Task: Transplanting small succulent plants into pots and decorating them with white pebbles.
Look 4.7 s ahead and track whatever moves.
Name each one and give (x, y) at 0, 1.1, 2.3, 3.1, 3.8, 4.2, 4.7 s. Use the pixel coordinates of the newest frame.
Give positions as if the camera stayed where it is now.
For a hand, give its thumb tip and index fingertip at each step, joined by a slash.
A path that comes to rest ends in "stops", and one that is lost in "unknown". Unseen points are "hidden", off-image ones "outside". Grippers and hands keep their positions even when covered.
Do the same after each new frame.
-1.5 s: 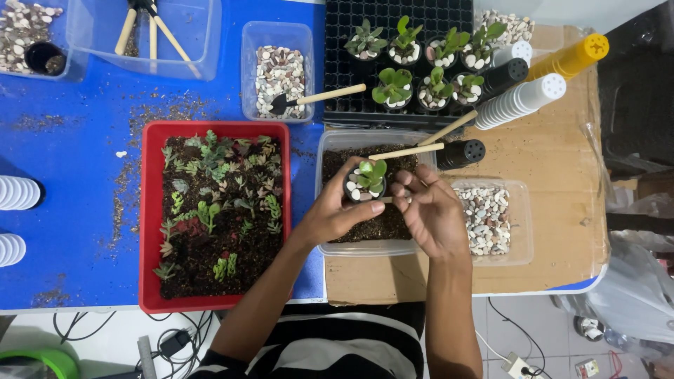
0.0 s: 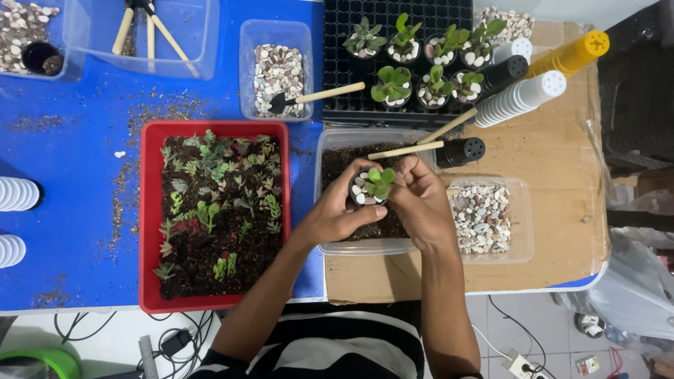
small black pot with green succulent: (371, 187) (367, 176) (372, 185) (370, 183) (373, 184) (371, 179) (366, 172)
left hand: (381, 212)/(382, 175) (383, 198)/(362, 158) (384, 209)/(367, 170) (379, 204)/(366, 169) (371, 202)/(367, 170) (372, 201)/(364, 167) (378, 192)/(371, 150)
right hand: (387, 183)/(401, 177) (407, 181)/(421, 174) (388, 187)/(395, 164) (383, 194)/(389, 169) (389, 192)/(389, 171) (408, 188)/(406, 166) (505, 211)/(500, 203)

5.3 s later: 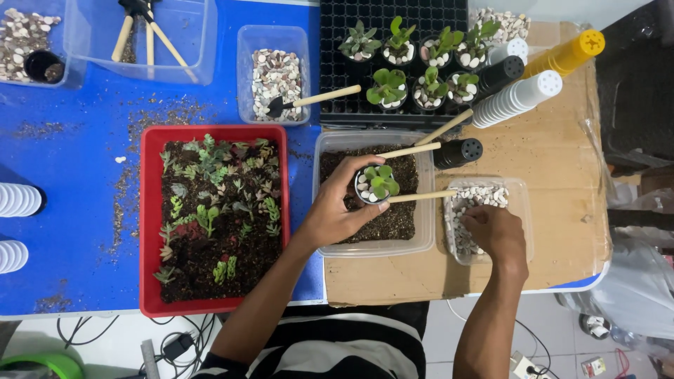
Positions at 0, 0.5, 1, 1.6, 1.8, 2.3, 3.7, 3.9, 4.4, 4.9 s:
left hand: (388, 200)/(382, 155) (384, 199)/(373, 157) (383, 199)/(372, 158) (385, 200)/(369, 156) (386, 197)/(367, 157) (387, 198)/(371, 157) (390, 204)/(382, 160) (389, 204)/(370, 149) (386, 198)/(384, 157) (388, 197)/(362, 185)
right hand: (467, 224)/(467, 217) (465, 225)/(465, 219) (478, 212)/(481, 211) (385, 184)/(379, 186) (382, 183)/(383, 183) (394, 184)/(398, 181) (402, 187)/(409, 183) (402, 186)/(404, 176) (375, 208)/(398, 163) (394, 198)/(392, 159)

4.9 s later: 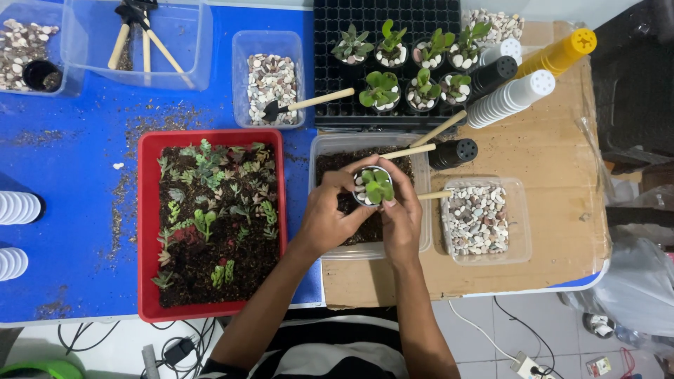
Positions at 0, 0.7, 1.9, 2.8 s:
left hand: (380, 199)/(354, 188) (384, 204)/(370, 201) (380, 200)/(376, 162) (379, 202)/(371, 159)
right hand: (387, 200)/(385, 161) (388, 196)/(386, 176) (382, 196)/(373, 176) (390, 200)/(390, 167)

